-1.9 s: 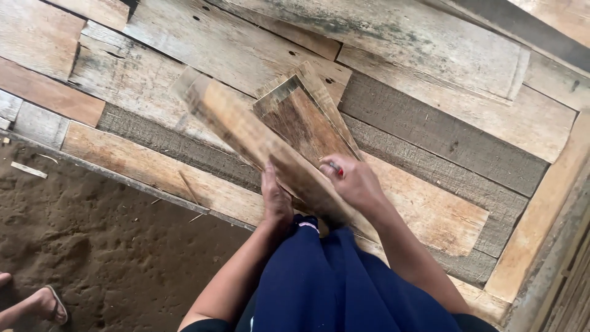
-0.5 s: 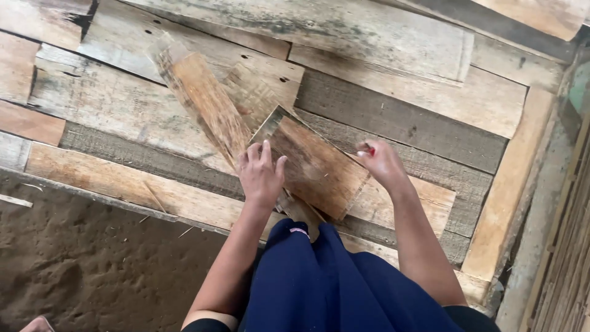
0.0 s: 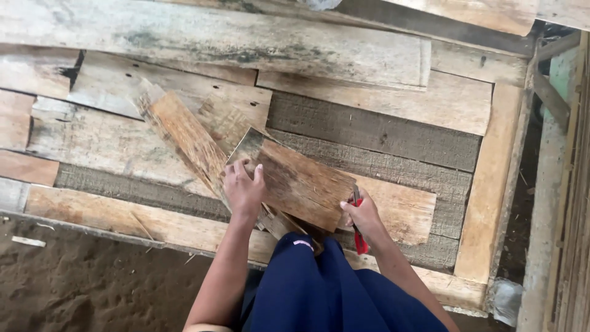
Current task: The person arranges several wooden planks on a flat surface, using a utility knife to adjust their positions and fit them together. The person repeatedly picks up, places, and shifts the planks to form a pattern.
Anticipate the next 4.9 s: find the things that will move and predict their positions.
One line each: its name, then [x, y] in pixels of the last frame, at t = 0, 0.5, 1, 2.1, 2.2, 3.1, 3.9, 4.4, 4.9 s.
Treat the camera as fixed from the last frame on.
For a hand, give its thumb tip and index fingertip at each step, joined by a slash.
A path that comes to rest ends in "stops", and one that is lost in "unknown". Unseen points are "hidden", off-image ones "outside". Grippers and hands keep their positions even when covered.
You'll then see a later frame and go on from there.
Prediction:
red utility knife: [358, 221] [418, 187] [388, 153] [377, 149] [376, 149] [367, 148] [372, 137] [367, 134] [371, 140]
short reddish-brown plank: [302, 184] [364, 145] [332, 127] [323, 125] [321, 124] [316, 124] stops
short gray stained plank: [247, 149] [287, 177] [284, 183] [280, 194] stops
left hand: [261, 168]/[248, 163] [299, 153]/[297, 150] [291, 150]/[285, 150] [293, 171]/[281, 169] [285, 159]/[280, 159] [281, 131]/[278, 112] stops
right hand: [342, 203]/[348, 199] [413, 162]/[415, 162] [381, 134]/[383, 135] [370, 133]/[373, 132] [369, 133]/[372, 132] [360, 131]/[364, 131] [361, 132]/[363, 134] [352, 136]/[364, 117] [354, 140]/[363, 135]

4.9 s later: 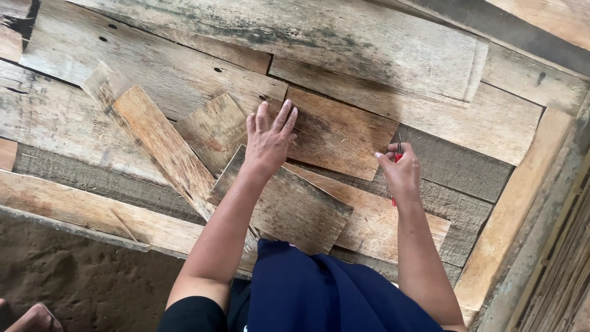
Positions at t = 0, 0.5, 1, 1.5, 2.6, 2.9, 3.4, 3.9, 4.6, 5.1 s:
red utility knife: [397, 160] [396, 166] [394, 156] [414, 185] [402, 178] [395, 174] [391, 171] [376, 239] [449, 241] [511, 240]
short reddish-brown plank: [338, 134] [338, 135] [337, 136] [359, 145] [347, 141] [344, 138] [337, 136] stops
short gray stained plank: [284, 203] [284, 203] [284, 203] [284, 203] [284, 203] [284, 203] [284, 203] [289, 201] [379, 189] [454, 185]
left hand: [294, 137]/[295, 111] [294, 138]/[295, 112] [294, 137]/[295, 114] [299, 144]/[301, 116] [277, 137]/[285, 112] [285, 139]/[287, 113] [290, 139]/[290, 119] [235, 160]/[231, 156] [315, 169]/[318, 150] [391, 172]/[401, 149]
right hand: [378, 157]/[388, 151] [382, 156]/[390, 152] [378, 158]/[387, 154] [409, 162]/[415, 160] [397, 157]/[402, 155] [391, 156]/[398, 151] [383, 155]/[390, 150] [351, 230]/[354, 233] [444, 219]/[450, 211] [512, 216]/[520, 212]

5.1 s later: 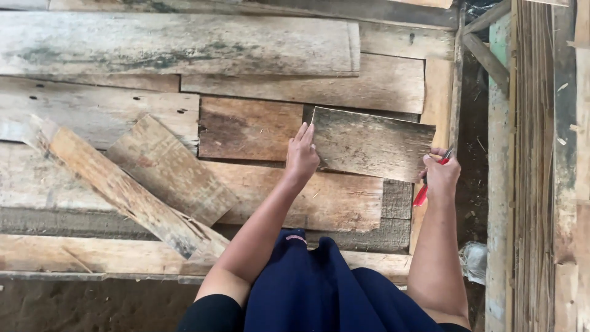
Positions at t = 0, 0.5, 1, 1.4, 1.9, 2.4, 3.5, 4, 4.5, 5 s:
red utility knife: [433, 178] [424, 162] [431, 149] [378, 192] [365, 200] [364, 198] [350, 197] [289, 194] [297, 177] [302, 140]
short gray stained plank: [372, 145] [362, 139] stops
long pale orange plank: [300, 198] [300, 198] [300, 198] [294, 197] [292, 197] [293, 196] [290, 198] [287, 198] stops
left hand: [312, 148]/[312, 125] [302, 142]/[303, 119] [308, 143]/[307, 122] [314, 231]/[313, 199] [314, 235]/[315, 203] [316, 233]/[319, 205] [242, 190]/[227, 166] [231, 188]/[217, 165] [211, 169]/[201, 153] [219, 145]/[211, 118]
right hand: [426, 156]/[432, 151] [415, 146]/[418, 140] [418, 152]/[421, 145] [368, 189]/[378, 195] [365, 208]/[369, 211] [364, 204]/[370, 208] [341, 204]/[348, 204] [284, 202]/[291, 195] [293, 190]/[297, 180] [297, 148]/[303, 147]

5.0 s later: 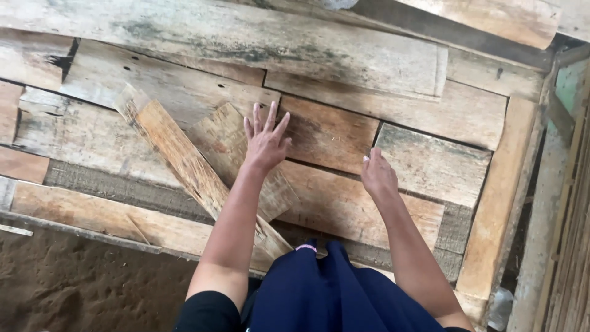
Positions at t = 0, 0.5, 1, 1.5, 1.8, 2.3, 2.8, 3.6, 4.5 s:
red utility knife: [371, 152] [363, 150] [361, 149] [366, 152] [407, 160] [407, 163] [406, 164] [400, 174] [307, 205]
short gray stained plank: [431, 165] [431, 165] [431, 165] [431, 165] [431, 165] [434, 155] [449, 144] [538, 144] [538, 144]
left hand: [291, 143]/[289, 115] [289, 142]/[287, 116] [283, 141]/[286, 118] [284, 141]/[286, 116] [321, 148]/[328, 122] [379, 167]/[385, 138] [378, 165]/[384, 136] [354, 169]/[360, 148] [263, 215]/[263, 207]
right hand: [365, 159]/[370, 159] [361, 156]/[365, 160] [360, 155]/[364, 158] [362, 154]/[367, 159] [403, 163]/[404, 172] [404, 168]/[403, 175] [402, 169]/[402, 178] [393, 173]/[396, 173] [281, 205]/[289, 198]

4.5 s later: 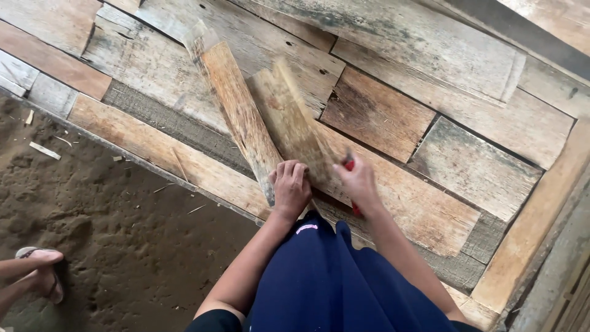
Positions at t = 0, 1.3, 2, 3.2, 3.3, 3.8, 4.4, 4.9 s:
red utility knife: [351, 177] [510, 234] [506, 222] [513, 243] [513, 243] [513, 242] [423, 143] [435, 136]
short reddish-brown plank: [378, 113] [378, 113] [378, 113] [378, 113] [378, 113] [378, 113] [378, 113] [387, 124]
short yellowish mottled plank: [295, 124] [584, 140] [421, 147] [469, 178] [469, 178] [471, 177] [365, 90] [349, 76]
left hand: [303, 179]/[306, 171] [337, 105]/[330, 93] [377, 140]/[377, 130] [426, 166]/[425, 138] [426, 166]/[424, 139] [431, 165]/[426, 138] [315, 101]/[315, 97] [288, 95]/[286, 92]
right hand: [326, 171]/[335, 167] [531, 215]/[541, 215] [515, 198]/[515, 198] [513, 221]/[517, 222] [513, 222]/[516, 222] [512, 222]/[516, 222] [416, 148]/[422, 138] [402, 129]/[415, 115]

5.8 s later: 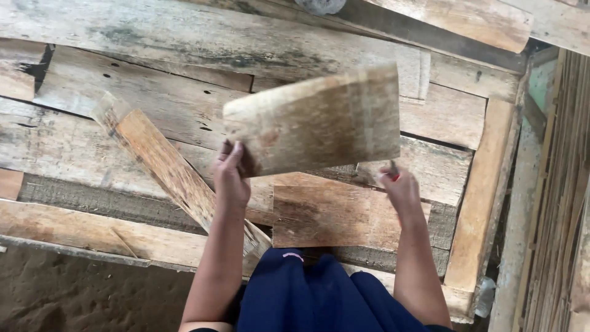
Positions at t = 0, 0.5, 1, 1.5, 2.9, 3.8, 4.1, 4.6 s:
red utility knife: [394, 172] [416, 213] [395, 187] [409, 184] [410, 177] [406, 208] [437, 223] [387, 165]
short gray stained plank: [426, 169] [410, 164] [377, 154] [338, 143] [324, 138] stops
short yellowish mottled plank: [315, 120] [263, 121] [315, 143] [345, 196] [343, 200] [333, 204] [363, 229] [366, 226]
left hand: [240, 143]/[236, 144] [206, 142]/[201, 135] [252, 151]/[253, 144] [280, 135]/[270, 123] [268, 154]/[263, 138] [268, 155]/[265, 137] [267, 155]/[263, 136] [303, 163]/[294, 137]
right hand: [376, 178]/[379, 175] [409, 185]/[418, 189] [399, 142]/[383, 159] [396, 164]/[401, 159] [388, 190]/[404, 183] [388, 192]/[390, 188] [420, 214]/[421, 208] [371, 163]/[383, 152]

